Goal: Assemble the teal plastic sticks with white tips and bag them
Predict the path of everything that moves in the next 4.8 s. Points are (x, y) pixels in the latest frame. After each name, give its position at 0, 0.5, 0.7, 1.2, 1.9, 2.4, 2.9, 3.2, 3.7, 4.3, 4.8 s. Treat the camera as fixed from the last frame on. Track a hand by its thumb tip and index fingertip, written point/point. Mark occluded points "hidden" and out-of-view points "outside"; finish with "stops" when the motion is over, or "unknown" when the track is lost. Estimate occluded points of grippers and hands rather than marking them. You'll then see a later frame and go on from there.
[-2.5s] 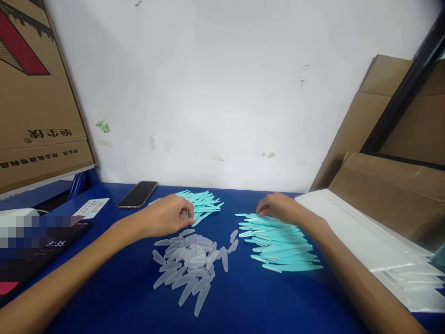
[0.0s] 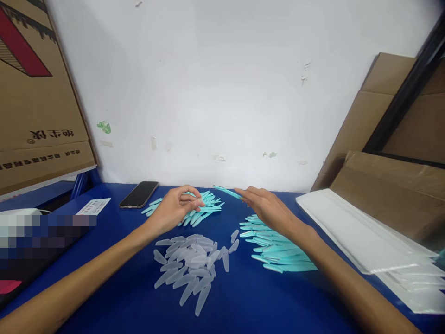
teal plastic stick: (231, 193) (233, 205) (228, 209) (230, 206) (230, 203) (222, 212) (216, 193) (205, 193) hidden hidden hidden
translucent plastic cap: (197, 203) (199, 202) (199, 203) (198, 203) (205, 205) (211, 212) hidden hidden hidden hidden hidden
teal plastic stick: hidden hidden hidden hidden hidden hidden hidden hidden (262, 210) (255, 201) (249, 202)
left hand: (205, 200)/(202, 201) (203, 199)/(199, 201) (204, 198)/(200, 203) (203, 199)/(199, 200) (206, 201)/(200, 202) (214, 212)/(215, 211) (201, 200)/(206, 198) (192, 197)/(193, 199) (189, 203)/(190, 202) (226, 244)/(241, 234) (203, 232)/(220, 234)
right hand: (247, 200)/(233, 191) (240, 208)/(232, 205) (240, 209)/(232, 207) (239, 208)/(233, 204) (241, 201)/(240, 204) (232, 208)/(229, 213) (250, 199)/(246, 188) (267, 214)/(262, 212) (266, 209)/(266, 212) (261, 204)/(258, 201) (251, 202)/(251, 202)

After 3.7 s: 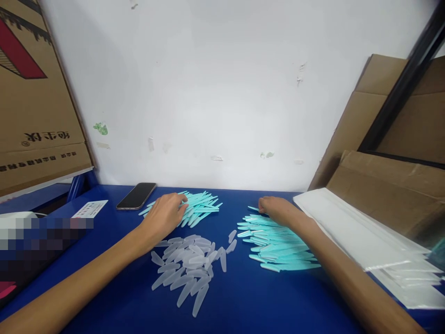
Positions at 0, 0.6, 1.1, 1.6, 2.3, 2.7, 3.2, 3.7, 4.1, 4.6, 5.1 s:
teal plastic stick: (260, 210) (253, 201) (247, 202) (242, 202) (230, 208) (225, 211) (228, 206) (225, 212) (226, 215) (191, 195) hidden
translucent plastic cap: (232, 236) hidden hidden (214, 229) (210, 207) (211, 209) (213, 204) (213, 211) (214, 215) hidden hidden
left hand: (187, 203)/(187, 203) (223, 245)/(239, 234) (201, 233)/(218, 234) (210, 230)/(213, 232) (204, 211)/(211, 206) (207, 213)/(215, 208) (206, 209)/(215, 205) (210, 212)/(219, 208) (212, 215)/(221, 213) (179, 198)/(178, 202) (187, 202)/(187, 205)
right hand: (264, 209)/(263, 212) (258, 204)/(255, 201) (249, 203)/(248, 202) (244, 202)/(240, 202) (235, 211)/(228, 206) (232, 215)/(225, 210) (234, 211)/(227, 204) (231, 217)/(223, 211) (226, 222)/(221, 213) (257, 215)/(258, 213) (257, 218)/(257, 220)

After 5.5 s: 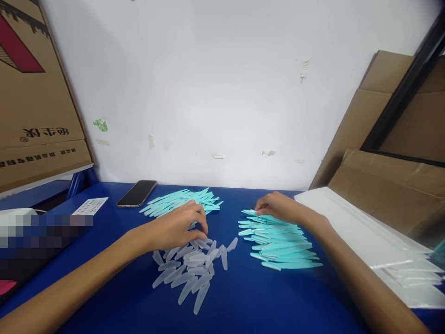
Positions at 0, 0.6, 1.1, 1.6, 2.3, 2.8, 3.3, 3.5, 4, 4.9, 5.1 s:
teal plastic stick: (257, 212) (257, 211) (258, 206) (229, 209) (227, 208) (227, 218) (215, 189) (197, 189) hidden hidden hidden
translucent plastic cap: hidden (211, 233) (210, 216) (211, 210) (212, 208) (212, 217) hidden hidden hidden hidden hidden
teal plastic stick: hidden hidden hidden hidden hidden hidden hidden hidden (255, 215) (247, 205) (244, 203)
left hand: (209, 237)/(206, 239) (214, 234)/(210, 234) (211, 217)/(215, 214) (211, 207)/(214, 215) (212, 205)/(215, 210) (217, 214)/(218, 225) (197, 196)/(198, 195) (185, 194)/(185, 195) (188, 200)/(186, 199) (204, 229)/(202, 234) (205, 226)/(203, 231)
right hand: (258, 213)/(257, 217) (254, 211)/(256, 213) (251, 206)/(252, 208) (235, 212)/(228, 208) (234, 212)/(227, 207) (227, 223)/(214, 207) (248, 196)/(245, 188) (256, 208)/(255, 208) (256, 215)/(255, 217) (251, 205)/(249, 207) (248, 204)/(245, 205)

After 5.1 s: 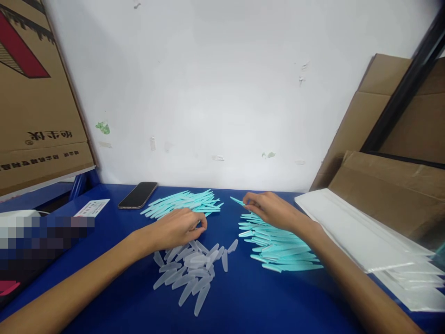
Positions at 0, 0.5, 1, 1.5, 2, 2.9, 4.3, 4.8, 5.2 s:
teal plastic stick: (244, 204) (234, 210) (226, 215) (230, 208) (223, 209) (212, 193) hidden hidden hidden
translucent plastic cap: (199, 225) (201, 201) (206, 208) (205, 206) (211, 205) hidden hidden hidden hidden
teal plastic stick: hidden hidden hidden hidden hidden hidden (252, 200) (234, 211) (228, 214)
translucent plastic cap: hidden (188, 229) (188, 229) (188, 229) (188, 229) (188, 229) (191, 230) (200, 225) (206, 214)
left hand: (206, 228)/(204, 233) (206, 199)/(205, 203) (210, 203)/(207, 203) (207, 199)/(204, 197) (209, 203)/(204, 203) (198, 196)/(199, 193) (192, 230)/(188, 234) (200, 224)/(195, 230) (204, 217)/(203, 220)
right hand: (248, 206)/(245, 207) (239, 211)/(234, 209) (232, 218)/(228, 216) (234, 212)/(227, 207) (231, 215)/(224, 207) (251, 194)/(246, 194) (256, 202)/(252, 200) (238, 211)/(232, 210) (233, 215)/(228, 214)

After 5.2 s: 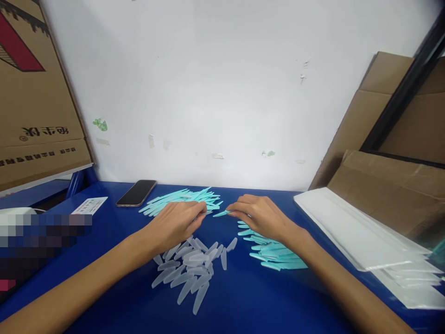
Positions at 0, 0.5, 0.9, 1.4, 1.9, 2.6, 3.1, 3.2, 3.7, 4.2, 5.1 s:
teal plastic stick: (227, 212) (225, 212) (225, 213) (223, 211) (223, 199) (195, 193) hidden hidden hidden hidden hidden
translucent plastic cap: (206, 212) (210, 214) (216, 213) (216, 211) (207, 200) hidden hidden hidden hidden hidden hidden
translucent plastic cap: (232, 244) (232, 244) (232, 244) (232, 244) (232, 244) (232, 244) (232, 244) (232, 244) (232, 244) (238, 255) (217, 221)
left hand: (203, 215)/(202, 219) (207, 217)/(211, 217) (210, 216)/(216, 215) (208, 208)/(217, 210) (202, 206)/(209, 199) (181, 198)/(178, 203) (191, 203)/(185, 209) (200, 212)/(197, 215) (231, 266)/(236, 241) (238, 271)/(243, 260) (218, 224)/(225, 222)
right hand: (233, 214)/(227, 212) (231, 214)/(226, 212) (230, 216)/(223, 212) (224, 217)/(217, 211) (241, 200)/(238, 199) (264, 216)/(259, 215) (261, 213)/(260, 214) (261, 213)/(260, 214) (260, 213)/(257, 214) (259, 213)/(256, 214) (265, 210)/(256, 209)

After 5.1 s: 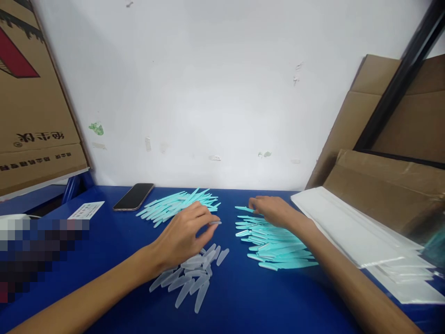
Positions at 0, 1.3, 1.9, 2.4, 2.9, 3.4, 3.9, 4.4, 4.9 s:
teal plastic stick: (250, 210) (231, 203) (226, 208) (225, 208) (223, 217) (222, 214) (238, 200) stops
translucent plastic cap: (214, 223) (204, 194) (208, 208) (208, 210) (214, 216) (214, 214) (227, 197) stops
teal plastic stick: hidden hidden hidden hidden hidden hidden (252, 218) (253, 216) (248, 202)
translucent plastic cap: (222, 256) (222, 256) (222, 256) (222, 256) (222, 256) (222, 256) (222, 256) (224, 256) (226, 270)
left hand: (215, 226)/(222, 224) (206, 206)/(210, 193) (207, 209)/(213, 206) (208, 212)/(213, 208) (212, 220)/(218, 214) (212, 218)/(216, 209) (223, 241)/(224, 239) (226, 255)/(228, 255) (227, 266)/(232, 260)
right hand: (262, 211)/(253, 210) (234, 208)/(228, 203) (232, 211)/(226, 208) (232, 213)/(224, 209) (228, 219)/(219, 215) (228, 216)/(221, 212) (246, 201)/(237, 195) (257, 218)/(256, 217) (252, 204)/(251, 204)

